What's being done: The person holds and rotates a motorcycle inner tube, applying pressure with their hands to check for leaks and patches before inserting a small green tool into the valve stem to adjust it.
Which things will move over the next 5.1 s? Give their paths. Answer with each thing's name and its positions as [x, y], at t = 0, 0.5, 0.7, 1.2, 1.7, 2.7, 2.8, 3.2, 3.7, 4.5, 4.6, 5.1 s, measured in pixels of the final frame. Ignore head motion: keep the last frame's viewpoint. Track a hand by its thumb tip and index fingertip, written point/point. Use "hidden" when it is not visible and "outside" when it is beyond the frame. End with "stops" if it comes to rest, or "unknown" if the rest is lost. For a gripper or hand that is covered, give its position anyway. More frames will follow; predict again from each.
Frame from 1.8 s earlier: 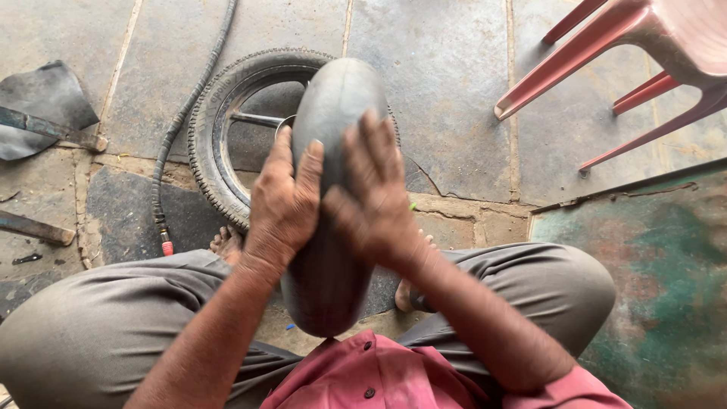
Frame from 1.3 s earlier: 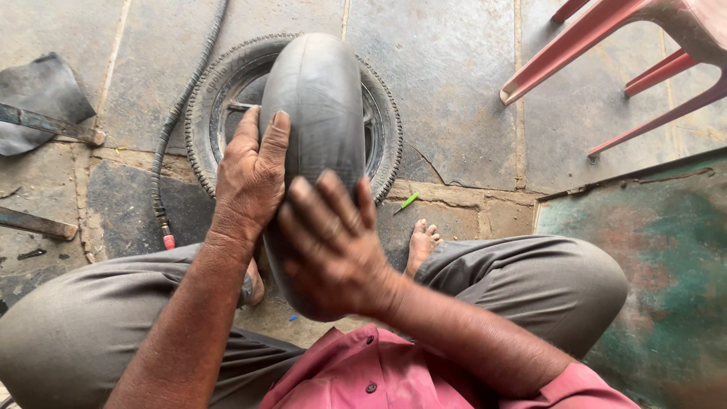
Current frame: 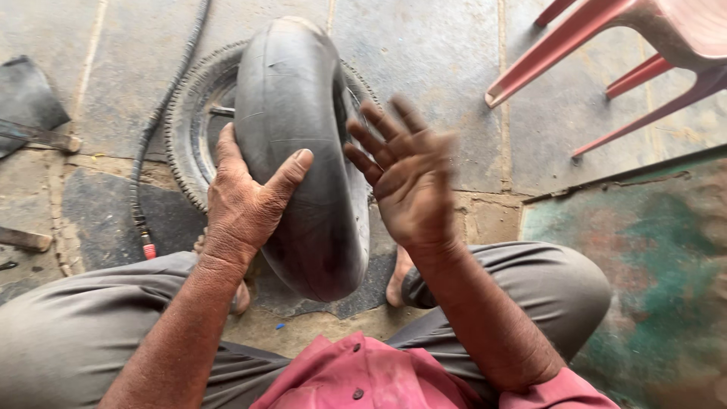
inflated black rubber inner tube: [302, 159] [306, 157] [308, 157] [337, 176] [330, 187] [328, 202] [329, 202] [332, 186] [330, 187] [308, 197] [303, 202] [281, 216]
left hand: [310, 159]/[228, 124] [313, 166]/[230, 130] [318, 170]/[233, 129] [359, 213]/[272, 143] [362, 222]/[287, 129] [350, 201]/[266, 139] [352, 213]/[276, 145] [376, 233]/[300, 153] [383, 245]/[313, 132] [334, 179]/[254, 121] [312, 166]/[240, 116] [301, 164]/[273, 107]
right hand: [449, 140]/[396, 100] [480, 137]/[367, 105] [479, 137]/[371, 104] [385, 144]/[364, 140] [366, 170]/[346, 152] [386, 157]/[347, 165] [387, 158]/[353, 159] [426, 141]/[372, 130] [412, 148]/[378, 137] [353, 184]/[342, 148] [341, 200]/[343, 149] [299, 246]/[329, 161]

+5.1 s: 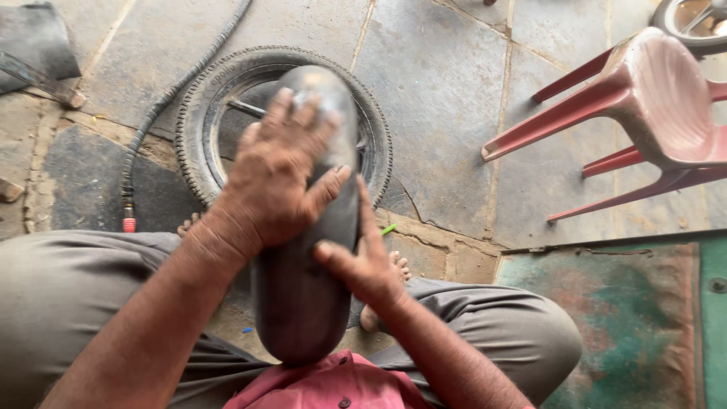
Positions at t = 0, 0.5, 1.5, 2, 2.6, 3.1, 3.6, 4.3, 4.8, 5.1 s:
inflated black rubber inner tube: [306, 216] [298, 217] [322, 203] [321, 213] [352, 238] [358, 229] [358, 232] [364, 228] [357, 222] [360, 220]
left hand: [339, 173]/[324, 115] [346, 197]/[344, 158] [351, 188]/[285, 124] [356, 212]/[291, 128] [407, 274]/[342, 172] [422, 290]/[406, 205] [387, 197]/[380, 195] [330, 197]/[339, 186] [382, 305]/[361, 199] [373, 281]/[358, 216]
right hand: [321, 247]/[356, 176] [307, 250]/[342, 172] [326, 256]/[377, 179] [385, 189]/[387, 143] [408, 183]/[401, 152] [439, 151]/[428, 128] [447, 150]/[436, 123] [462, 145]/[450, 121] [474, 140]/[459, 121] [479, 137]/[465, 121]

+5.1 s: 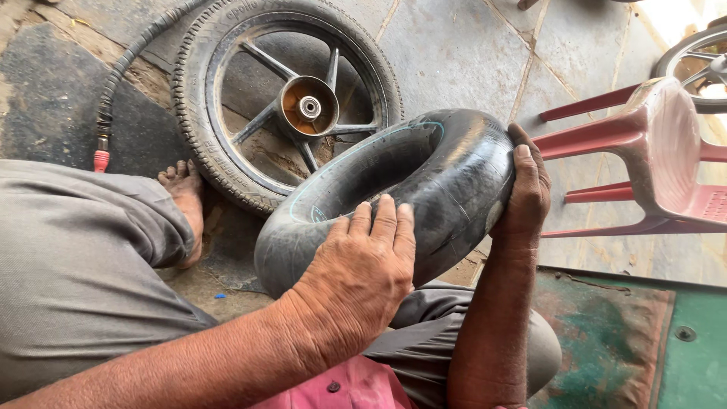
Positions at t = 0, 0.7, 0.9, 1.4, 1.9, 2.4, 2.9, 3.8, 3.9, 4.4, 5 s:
inflated black rubber inner tube: [386, 204] [386, 204] [386, 203] [387, 201] [388, 202] [383, 205] [367, 203] [375, 197] [365, 198] [368, 207] [370, 218]
left hand: [397, 275]/[400, 204] [410, 290]/[385, 185] [408, 286]/[391, 191] [408, 283]/[396, 182] [409, 276]/[401, 183] [411, 283]/[442, 217] [431, 271]/[418, 151] [417, 251]/[382, 131] [412, 257]/[386, 138] [421, 272]/[398, 156] [424, 291]/[404, 172]
right hand: [527, 148]/[512, 126] [531, 147]/[513, 125] [531, 148]/[514, 125] [532, 148]/[516, 126] [531, 148]/[515, 126] [525, 148]/[509, 125] [487, 158]/[483, 121] [422, 206]/[416, 179] [462, 168]/[455, 136] [420, 220]/[416, 193] [426, 234]/[421, 205]

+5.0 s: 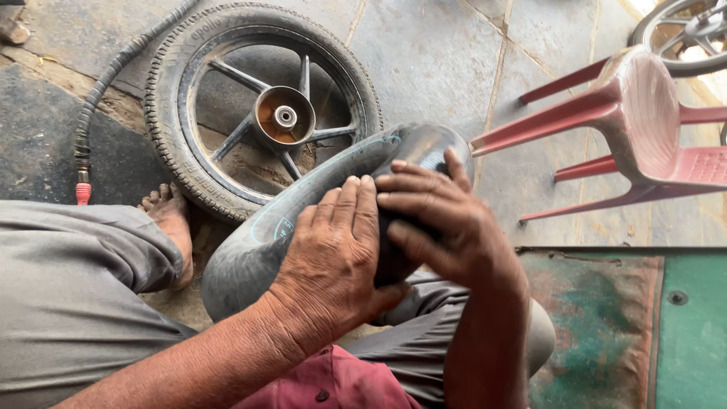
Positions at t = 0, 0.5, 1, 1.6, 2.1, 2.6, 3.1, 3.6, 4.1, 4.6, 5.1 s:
inflated black rubber inner tube: [337, 225] [338, 214] [365, 171] [362, 185] [362, 193] [324, 206] [355, 232] [358, 247] [339, 221] [340, 222] [347, 226]
left hand: [401, 292]/[365, 176] [390, 275]/[341, 164] [391, 280]/[365, 161] [398, 246]/[328, 135] [388, 254]/[331, 144] [369, 237]/[300, 97] [398, 283]/[358, 149] [401, 312]/[385, 185] [374, 268]/[333, 126] [372, 263]/[328, 124] [378, 258]/[332, 123]
right hand: [395, 235]/[387, 206] [439, 154]/[406, 143] [446, 180]/[391, 148] [432, 192]/[381, 159] [447, 171]/[394, 155] [370, 227]/[393, 167] [445, 159]/[448, 120] [459, 143]/[444, 118] [416, 191]/[433, 133] [416, 213]/[416, 163] [408, 228]/[399, 178]

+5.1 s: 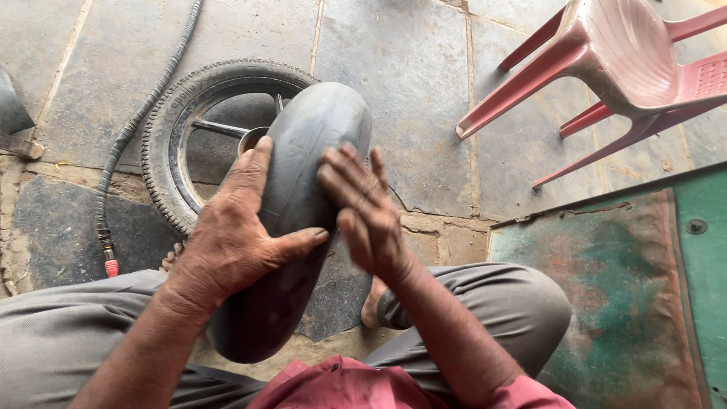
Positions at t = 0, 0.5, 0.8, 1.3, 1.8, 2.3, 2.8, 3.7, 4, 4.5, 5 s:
inflated black rubber inner tube: [292, 220] [302, 236] [319, 224] [301, 165] [323, 176] [302, 206] [303, 209] [292, 221] [313, 226] [294, 176] [280, 189]
left hand: [326, 241]/[259, 138] [306, 184]/[306, 184] [299, 166]/[328, 182] [284, 184]/[263, 125] [336, 223]/[283, 154] [298, 172]/[260, 142] [303, 190]/[274, 139] [287, 180]/[239, 146] [335, 223]/[267, 164] [304, 214]/[236, 150] [293, 198]/[211, 142]
right hand: [347, 208]/[327, 166] [369, 167]/[368, 125] [395, 149]/[367, 150] [330, 227]/[367, 135] [373, 177]/[369, 150] [347, 199]/[333, 172] [368, 175]/[338, 150] [347, 199]/[316, 173] [386, 160]/[340, 168] [343, 229]/[318, 181] [318, 233]/[328, 190]

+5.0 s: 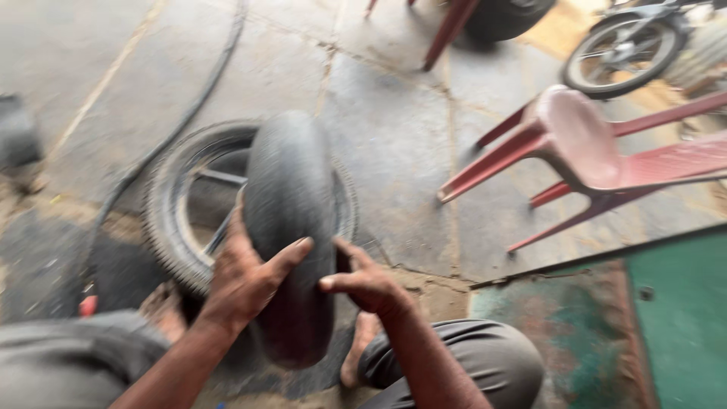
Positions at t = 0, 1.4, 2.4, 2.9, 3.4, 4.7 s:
inflated black rubber inner tube: [292, 239] [302, 245] [296, 249] [259, 239] [262, 232] [259, 223]
left hand: [307, 247]/[239, 194] [302, 249]/[226, 211] [286, 244]/[197, 196] [244, 213]/[155, 191] [259, 211]/[174, 181] [205, 208]/[173, 179]
right hand: [322, 281]/[331, 242] [313, 272]/[313, 236] [315, 265]/[301, 243] [296, 277]/[325, 268] [290, 280]/[290, 290] [303, 302]/[312, 270]

